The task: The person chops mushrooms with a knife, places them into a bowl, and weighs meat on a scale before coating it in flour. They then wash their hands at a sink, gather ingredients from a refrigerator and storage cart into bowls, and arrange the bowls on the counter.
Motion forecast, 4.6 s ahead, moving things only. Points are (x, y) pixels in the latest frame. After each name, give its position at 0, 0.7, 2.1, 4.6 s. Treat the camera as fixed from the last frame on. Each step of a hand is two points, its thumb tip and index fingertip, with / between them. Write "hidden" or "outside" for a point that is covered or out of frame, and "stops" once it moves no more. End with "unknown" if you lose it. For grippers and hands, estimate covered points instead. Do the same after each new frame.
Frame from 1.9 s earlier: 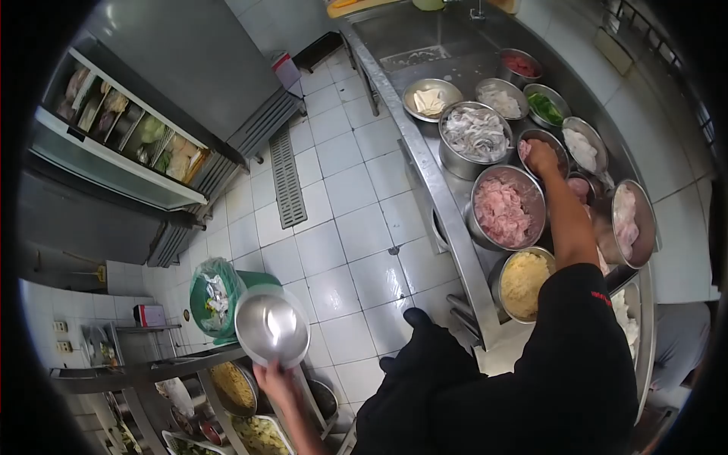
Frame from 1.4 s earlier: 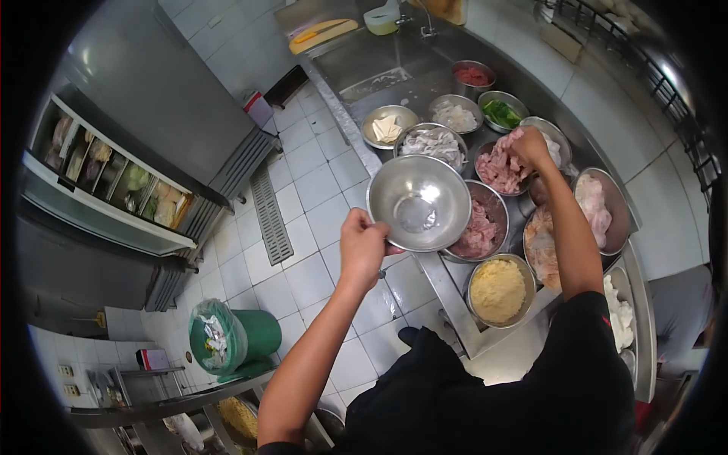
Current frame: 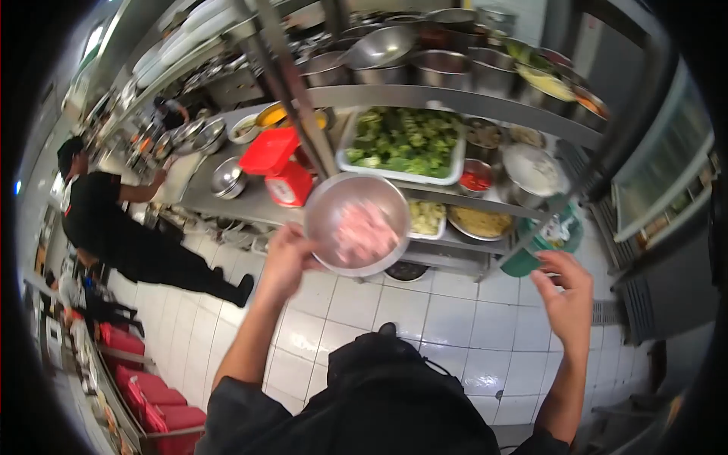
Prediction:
steel mixing bowl: (356, 224) (264, 144) (257, 146) (521, 295)
handful of raw meat pieces: (364, 232) (270, 148) (271, 152) (520, 305)
left hand: (318, 241)/(308, 232) (252, 158)/(252, 157) (252, 157)/(246, 163) (486, 301)/(484, 289)
right hand: (538, 276)/(542, 256) (439, 233)/(439, 219) (272, 140)/(279, 136) unknown

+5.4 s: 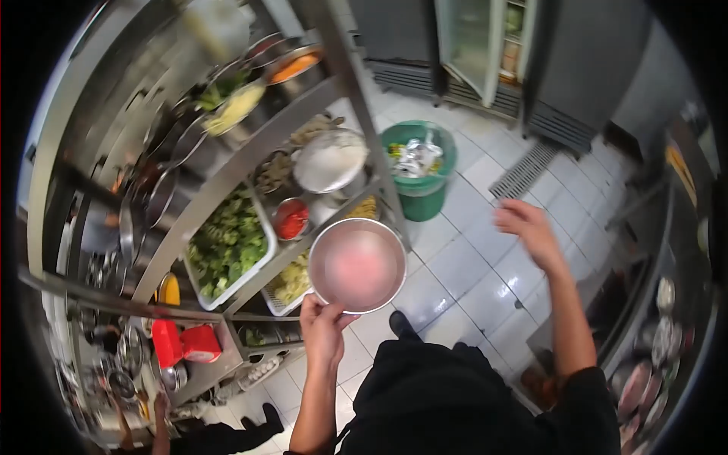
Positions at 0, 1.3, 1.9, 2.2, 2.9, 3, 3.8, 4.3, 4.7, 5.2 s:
steel mixing bowl: (357, 265) (354, 225) (347, 233) (356, 224) (404, 226) (416, 224) (414, 212) (405, 221) (404, 220) (415, 223)
handful of raw meat pieces: (357, 271) (357, 235) (348, 240) (350, 238) (405, 232) (419, 233) (408, 217) (398, 223) (397, 227) (412, 227)
handful of white flour: hidden (339, 213) (342, 239) hidden hidden hidden hidden hidden hidden hidden
left hand: (339, 303)/(331, 301) (350, 247)/(338, 253) (343, 254)/(333, 262) (350, 246)/(340, 253) (392, 245)/(387, 244) (399, 244)/(393, 242) (408, 243)/(399, 243) (400, 253)/(391, 252) (402, 248)/(392, 247) (409, 247)/(402, 242)
right hand: (503, 215)/(500, 203) (345, 220)/(332, 208) (336, 167)/(335, 160) (373, 238)/(335, 231) (427, 230)/(386, 212) (443, 233)/(399, 232) (410, 232)/(396, 209) (397, 239)/(383, 220) (417, 236)/(392, 210) (417, 235)/(398, 216)

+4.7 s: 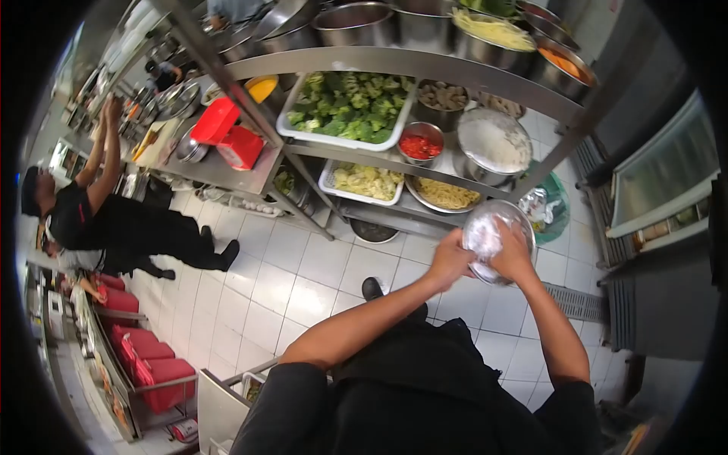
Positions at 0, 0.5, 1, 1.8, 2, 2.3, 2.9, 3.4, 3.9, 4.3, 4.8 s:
steel mixing bowl: (498, 240) (504, 252) (502, 240) (499, 241) (518, 259) (519, 260) (543, 251) (565, 238) (556, 231) (510, 222) (353, 229)
handful of raw meat pieces: (486, 237) (493, 248) (489, 239) (487, 237) (509, 253) (516, 262) (546, 250) (563, 238) (547, 235) (498, 232) (353, 236)
left hand: (474, 255)/(470, 246) (481, 261)/(481, 252) (474, 256)/(475, 245) (475, 257)/(472, 249) (490, 269)/(493, 259) (495, 265)/(498, 257) (525, 247)/(528, 241) (549, 236)/(552, 232) (537, 234)/(533, 228) (489, 234)/(486, 228) (335, 252)/(327, 246)
right hand: (490, 259)/(496, 223) (489, 258)/(494, 230) (494, 259)/(501, 224) (491, 262)/(493, 229) (503, 263)/(520, 246) (512, 281)/(531, 248) (540, 263)/(560, 241) (553, 257)/(567, 228) (554, 246)/(550, 228) (495, 245)/(494, 220) (355, 250)/(340, 227)

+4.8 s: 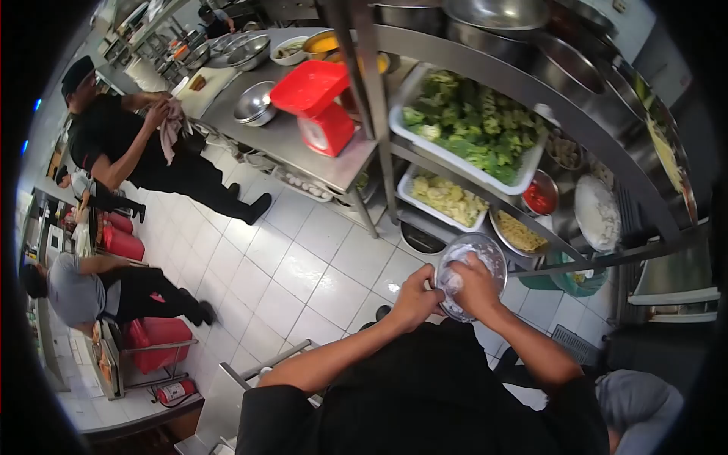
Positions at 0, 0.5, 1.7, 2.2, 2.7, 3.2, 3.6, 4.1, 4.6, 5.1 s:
steel mixing bowl: (471, 275) (345, 223) (223, 38) (234, 19) (229, 23) (241, 21) hidden hidden hidden hidden
handful of raw meat pieces: (460, 276) (353, 217) (223, 46) (237, 23) (229, 27) hidden hidden hidden hidden hidden
left hand: (444, 293)/(438, 286) (318, 253)/(308, 245) (210, 60)/(212, 59) (241, 27)/(237, 28) (231, 32)/(231, 32) (233, 28)/(238, 27) (225, 40)/(229, 36) (238, 17)/(242, 14) (268, 86)/(271, 81) (251, 85)/(249, 83)
right hand: (457, 290)/(448, 264) (326, 250)/(313, 229) (271, 164)/(269, 154) (246, 153)/(248, 144) (225, 174)/(240, 174) (224, 210)/(235, 208) (234, 214)/(246, 220) (240, 219)/(243, 220) (237, 292)/(240, 283) (280, 362)/(277, 358)

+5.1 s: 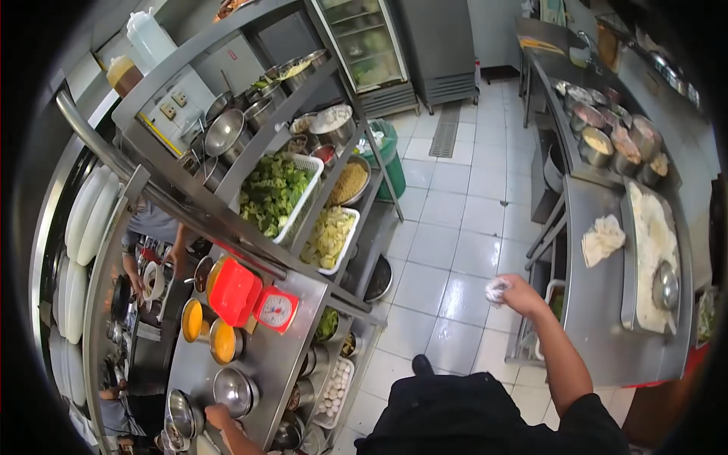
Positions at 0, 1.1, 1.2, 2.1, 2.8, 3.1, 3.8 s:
steel mixing bowl: (233, 391) hidden hidden (461, 58) (535, 47) (557, 73) (570, 90)
left hand: (217, 405)/(215, 409) (363, 171)/(353, 174) (376, 159)/(367, 162) (455, 63)/(449, 62) (525, 44)/(523, 42) (548, 66)/(549, 65) (563, 81)/(565, 83)
right hand: (499, 296)/(495, 297) (503, 85)/(500, 82) (506, 81)/(503, 77) (573, 61)/(573, 60) (586, 94)/(586, 96) (575, 74)/(575, 74) (576, 66)/(574, 68)

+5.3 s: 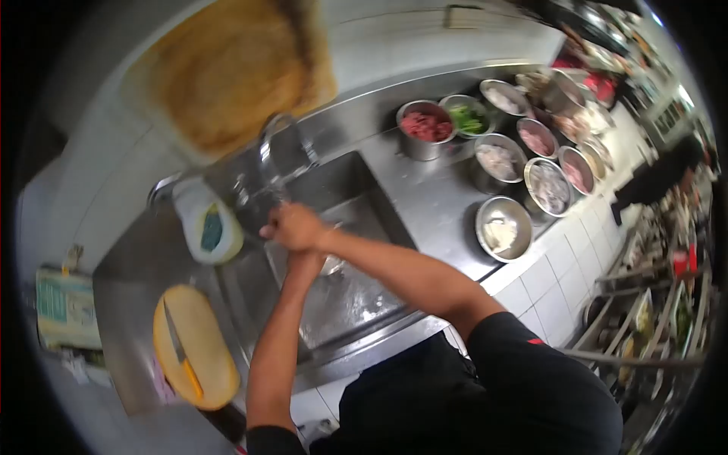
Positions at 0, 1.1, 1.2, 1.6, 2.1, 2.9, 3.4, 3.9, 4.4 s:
steel mixing bowl: (330, 257) (269, 369) (273, 409) outside outside outside (611, 443) outside hidden
left hand: (325, 232)/(321, 219) (284, 393)/(271, 392) (297, 430)/(285, 433) outside outside outside (610, 436)/(611, 433) outside outside
right hand: (265, 232)/(274, 228) (313, 144)/(317, 141) (310, 142)/(313, 138) (258, 334)/(265, 332) (323, 416)/(313, 416) unknown

